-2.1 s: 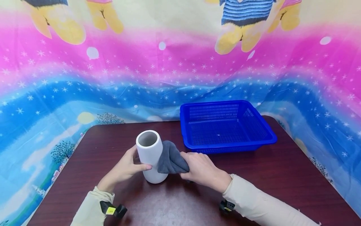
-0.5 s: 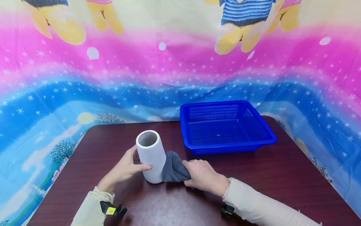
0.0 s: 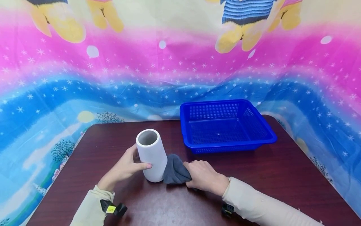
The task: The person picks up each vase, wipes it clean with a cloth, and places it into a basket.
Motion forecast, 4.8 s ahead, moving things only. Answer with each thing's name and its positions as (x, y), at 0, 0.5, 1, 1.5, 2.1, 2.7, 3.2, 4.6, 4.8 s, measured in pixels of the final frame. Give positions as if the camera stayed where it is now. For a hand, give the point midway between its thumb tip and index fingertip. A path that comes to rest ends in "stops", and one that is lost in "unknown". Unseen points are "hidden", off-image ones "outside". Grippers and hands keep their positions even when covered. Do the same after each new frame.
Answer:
dark gray cloth: (176, 170) (176, 171) (177, 171) (179, 170) (179, 167) (181, 159) (179, 152) (171, 148) (171, 148)
right hand: (190, 179) (190, 179) (191, 179) (193, 178) (193, 175) (193, 166) (192, 160) (181, 157) (181, 157)

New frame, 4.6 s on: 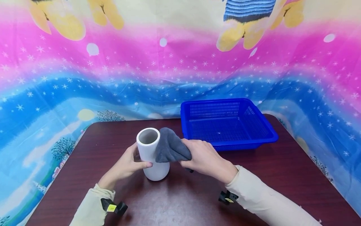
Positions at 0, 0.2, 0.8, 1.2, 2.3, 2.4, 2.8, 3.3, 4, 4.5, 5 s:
dark gray cloth: (171, 147) (171, 147) (171, 149) (171, 151) (172, 155) (172, 156) (173, 159) (173, 162) (174, 165) (175, 167) (175, 170)
right hand: (182, 156) (181, 156) (181, 159) (182, 161) (184, 167) (184, 167) (184, 169) (186, 172) (187, 175) (188, 176) (189, 178)

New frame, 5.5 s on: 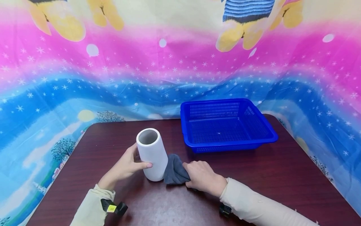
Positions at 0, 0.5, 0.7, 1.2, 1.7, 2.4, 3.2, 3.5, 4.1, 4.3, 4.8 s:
dark gray cloth: (175, 171) (177, 171) (178, 171) (180, 167) (180, 162) (180, 153) (173, 145) (171, 147) (171, 149) (171, 150) (171, 154)
right hand: (189, 179) (190, 178) (192, 178) (193, 174) (193, 169) (191, 159) (184, 153) (182, 154) (182, 158) (182, 160) (184, 165)

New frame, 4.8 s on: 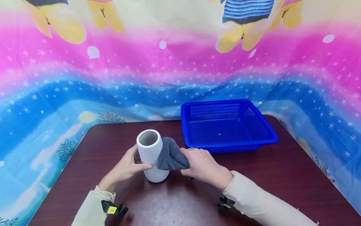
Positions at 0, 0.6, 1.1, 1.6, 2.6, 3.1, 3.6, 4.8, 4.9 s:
dark gray cloth: (171, 155) (173, 160) (174, 164) (175, 168) (176, 172) (177, 172) (178, 170) (182, 161) (182, 159)
right hand: (184, 166) (185, 171) (187, 173) (188, 177) (190, 180) (190, 180) (193, 177) (195, 168) (195, 167)

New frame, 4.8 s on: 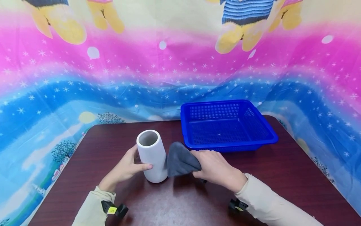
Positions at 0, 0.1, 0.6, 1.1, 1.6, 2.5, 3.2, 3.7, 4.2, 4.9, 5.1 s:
dark gray cloth: (182, 161) (182, 160) (181, 153) (176, 149) (171, 149) (170, 152) (170, 155) (171, 158) (172, 162) (173, 166) (174, 167)
right hand: (195, 168) (195, 167) (192, 160) (188, 156) (182, 156) (182, 162) (182, 166) (184, 169) (185, 172) (186, 175) (187, 176)

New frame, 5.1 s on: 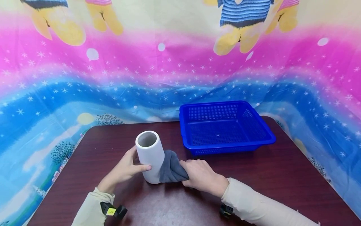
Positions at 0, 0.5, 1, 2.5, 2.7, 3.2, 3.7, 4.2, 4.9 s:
dark gray cloth: (173, 168) (174, 171) (175, 173) (179, 173) (179, 172) (179, 163) (178, 154) (172, 150) (170, 152)
right hand: (186, 176) (187, 179) (188, 181) (193, 179) (193, 178) (192, 171) (189, 160) (184, 157) (182, 161)

